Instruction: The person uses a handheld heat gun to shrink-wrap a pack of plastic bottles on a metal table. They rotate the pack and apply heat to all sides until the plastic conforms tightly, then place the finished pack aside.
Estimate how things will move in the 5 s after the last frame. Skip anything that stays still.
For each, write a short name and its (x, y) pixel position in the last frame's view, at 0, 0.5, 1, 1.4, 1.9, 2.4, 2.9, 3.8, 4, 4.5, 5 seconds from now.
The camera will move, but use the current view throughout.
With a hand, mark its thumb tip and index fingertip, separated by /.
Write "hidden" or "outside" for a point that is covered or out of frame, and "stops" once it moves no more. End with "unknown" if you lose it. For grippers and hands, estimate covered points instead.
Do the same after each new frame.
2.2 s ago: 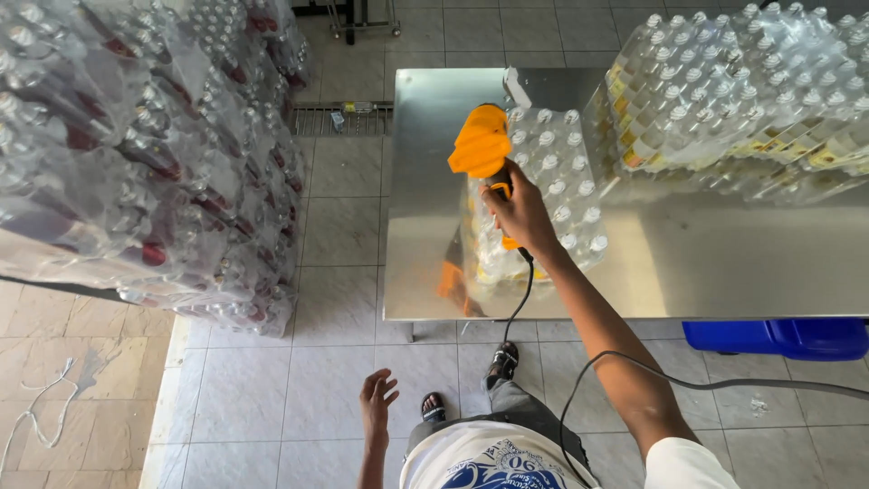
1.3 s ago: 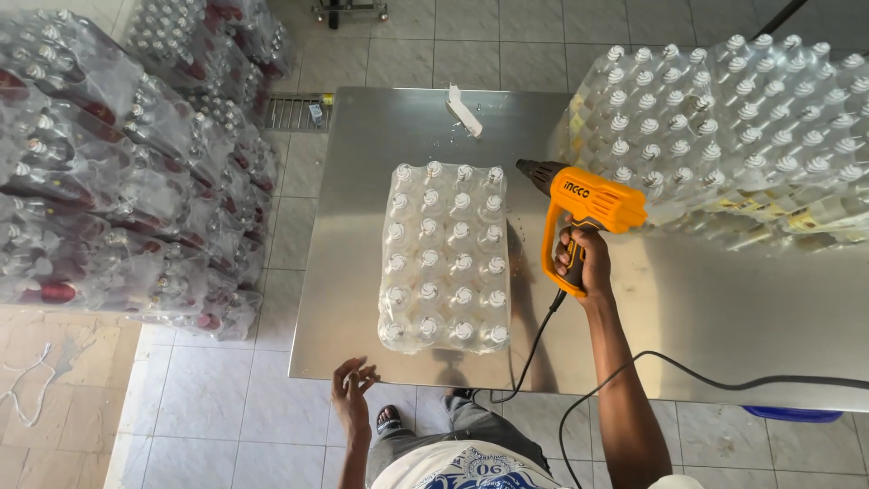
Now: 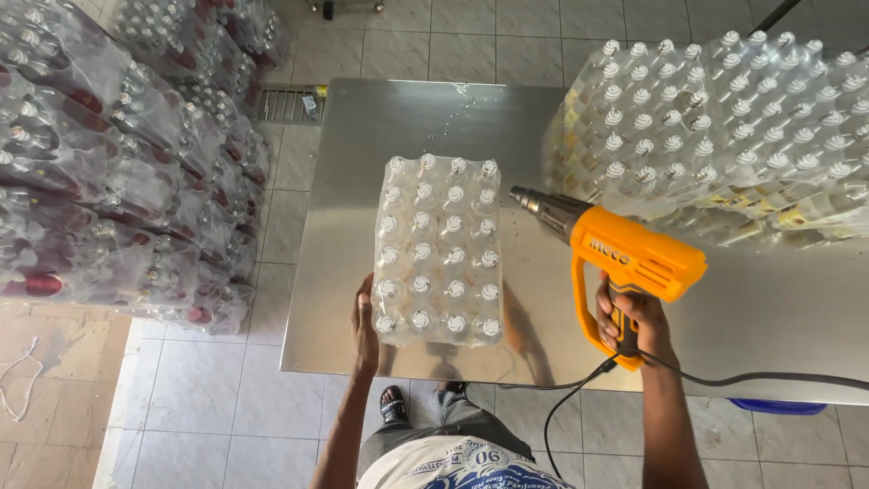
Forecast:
orange heat gun: (622, 255) (639, 283) (661, 294) (649, 287) (631, 275) (639, 263) (671, 147) (433, 58) (375, 60) (289, 103) (394, 147)
left hand: (362, 292)/(371, 274) (372, 278)/(375, 263) (327, 192)/(344, 181) (353, 181)/(378, 182) (370, 170)/(402, 167) (377, 148)/(413, 152) (384, 186)/(398, 175) (371, 231)/(377, 210) (366, 254)/(374, 232) (330, 312)/(338, 292) (322, 331)/(330, 307)
right hand: (616, 296)/(600, 276) (645, 320)/(621, 316) (662, 332)/(635, 322) (651, 325)/(622, 310) (634, 303)/(615, 317) (642, 303)/(612, 292) (690, 172)/(648, 188) (446, 60)/(438, 99) (380, 71)/(388, 105) (296, 127)/(322, 154) (403, 180)/(410, 198)

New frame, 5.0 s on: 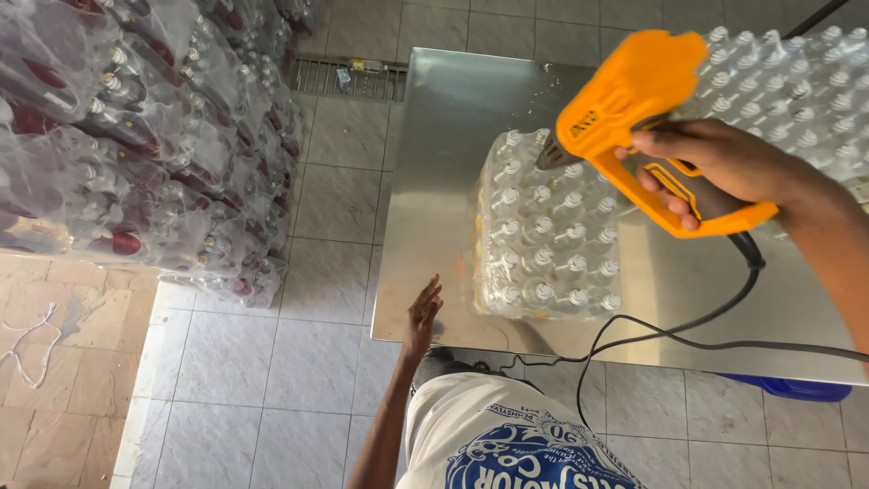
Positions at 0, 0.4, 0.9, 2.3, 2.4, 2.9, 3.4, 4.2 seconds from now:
orange heat gun: (622, 106) (744, 217) (756, 221) (768, 285) (759, 282) (766, 303) (754, 246) outside
left hand: (437, 299)/(437, 276) (482, 319)/(482, 294) (458, 384)/(447, 356) (424, 378)/(425, 350) (418, 380)/(419, 353) (417, 377)/(421, 350) (488, 321)/(498, 299) (632, 53)/(634, 2)
right hand: (636, 139)/(617, 161) (761, 248)/(709, 240) (761, 243)/(716, 236) (762, 308)/(719, 292) (764, 307)/(718, 292) (762, 334)/(712, 310) (751, 274)/(708, 262) outside

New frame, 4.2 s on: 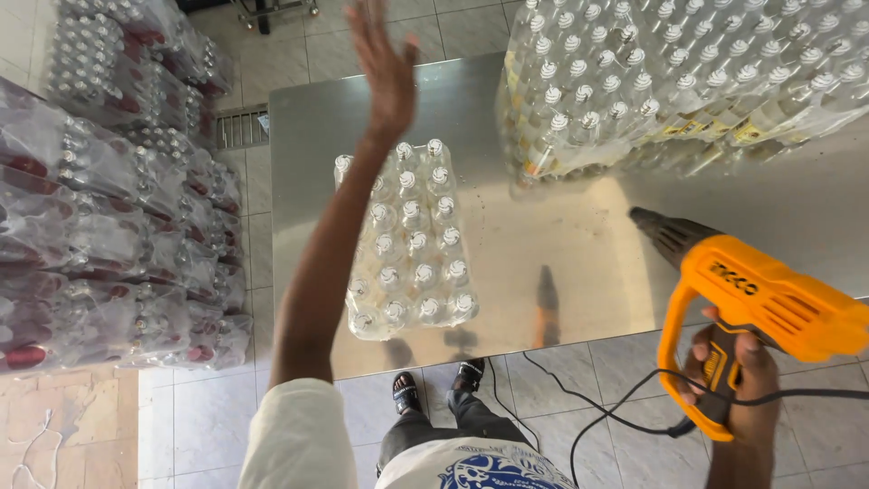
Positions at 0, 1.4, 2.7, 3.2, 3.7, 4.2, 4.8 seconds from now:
orange heat gun: (754, 296) (645, 209) (493, 388) (509, 418) (559, 406) (498, 417) (478, 412)
left hand: (410, 41)/outside (257, 35)/outside (340, 382)/(342, 355) (348, 390)/(349, 365) (362, 405)/(362, 384) (385, 413)/(386, 391) (387, 420)/(389, 400)
right hand: (746, 340)/(708, 314) (654, 256)/(614, 242) (480, 451)/(478, 407) (515, 461)/(490, 441) (553, 451)/(537, 431) (497, 456)/(499, 477) (482, 456)/(480, 457)

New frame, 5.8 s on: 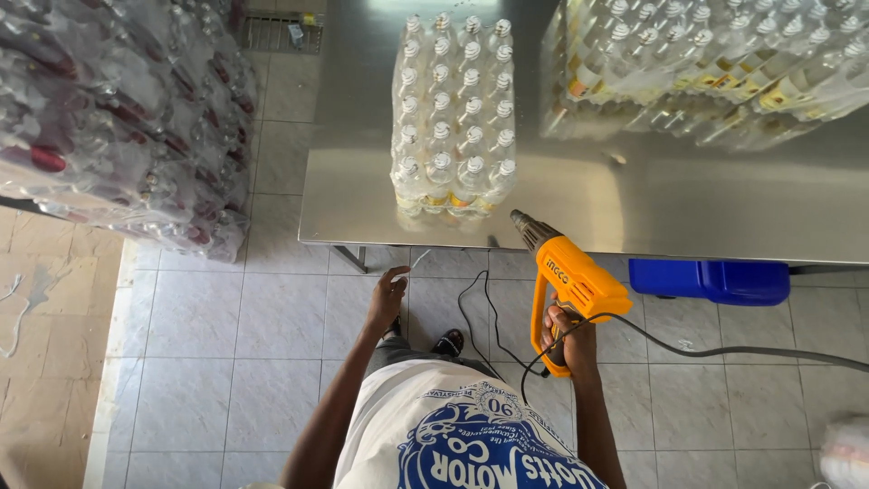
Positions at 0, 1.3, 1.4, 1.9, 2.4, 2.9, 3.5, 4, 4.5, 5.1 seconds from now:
orange heat gun: (570, 274) (611, 252) (611, 247) (638, 213) (646, 186) (640, 177) (626, 183) (624, 246) (495, 264) (316, 46)
left hand: (403, 279)/(409, 269) (406, 304)/(409, 293) (404, 304)/(408, 293) (399, 317)/(402, 307) (396, 316)/(399, 306) (387, 330)/(390, 320) (382, 334)/(386, 324) (376, 346)/(382, 336) (357, 317)/(365, 306) (280, 299)/(289, 289)
right hand: (548, 301)/(543, 321) (594, 280)/(587, 289) (593, 278)/(590, 274) (610, 241)/(608, 261) (617, 211)/(613, 239) (614, 209)/(608, 208) (607, 215)/(601, 214) (606, 275)/(605, 278) (500, 300)/(501, 307) (322, 73)/(341, 94)

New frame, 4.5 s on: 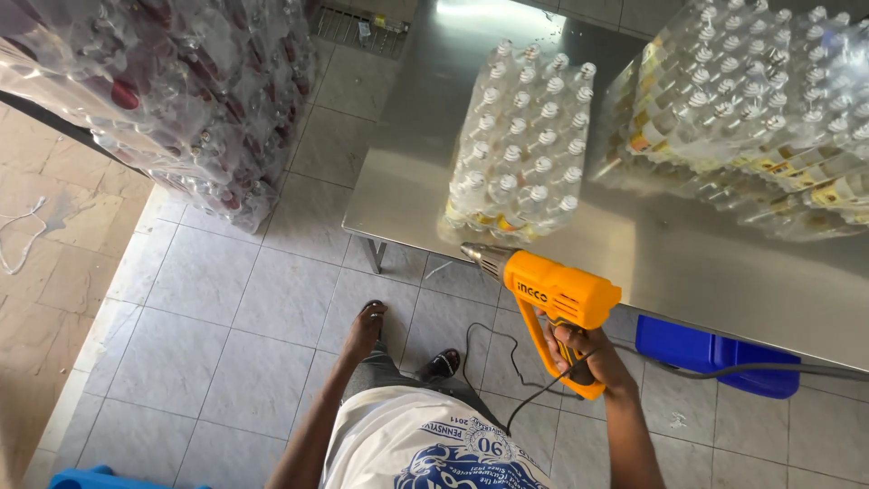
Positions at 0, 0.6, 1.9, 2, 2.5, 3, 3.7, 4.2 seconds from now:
orange heat gun: (550, 288) (436, 47) outside outside (384, 12) (369, 69) (352, 131) (377, 141)
left hand: (378, 313)/(387, 304) (308, 280)/(317, 271) (288, 281)/(301, 277) (288, 284)/(300, 281) (282, 292)/(292, 288) (278, 288)/(288, 284) (284, 280)/(294, 277) (294, 274)/(304, 270)
right hand: (549, 324)/(548, 332) (438, 73)/(443, 96) (390, 8)/(411, 34) (388, 14)/(407, 36) (382, 34)/(408, 54) (370, 90)/(398, 107) (360, 158)/(391, 174) (381, 167)/(403, 187)

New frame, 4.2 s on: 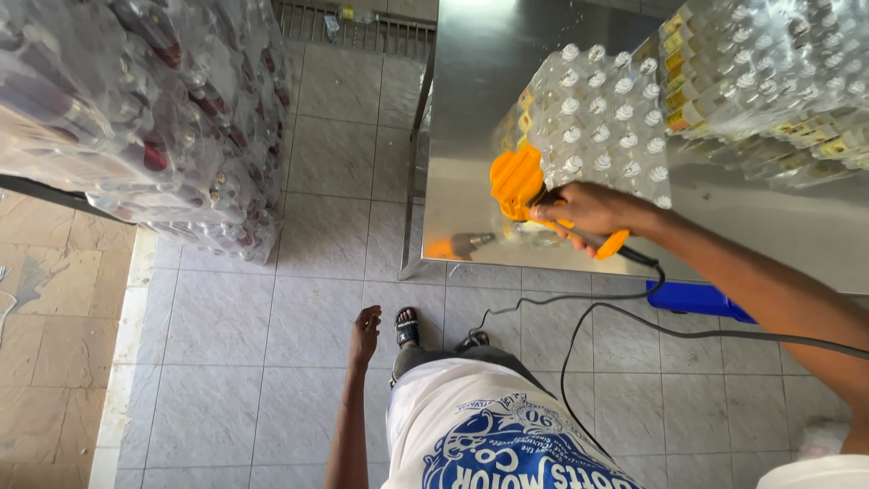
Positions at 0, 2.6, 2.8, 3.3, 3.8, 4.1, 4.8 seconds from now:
orange heat gun: (521, 185) (718, 351) (720, 340) (770, 312) (820, 343) (775, 347) (641, 345)
shrink-wrapped pack of clear bottles: (592, 136) (557, 118) (548, 108) (560, 142) (620, 148) (620, 155) (594, 168)
left hand: (376, 311)/(380, 304) (502, 63)/(525, 47) (451, 67)/(455, 53) (461, 226)/(444, 211) (562, 248)/(510, 212) (548, 237)/(510, 213) (439, 359)/(440, 331)
right hand: (536, 213)/(553, 227) (704, 351)/(691, 342) (709, 343)/(695, 342) (758, 315)/(747, 319) (790, 366)/(797, 361) (749, 365)/(756, 366) (617, 371)/(620, 369)

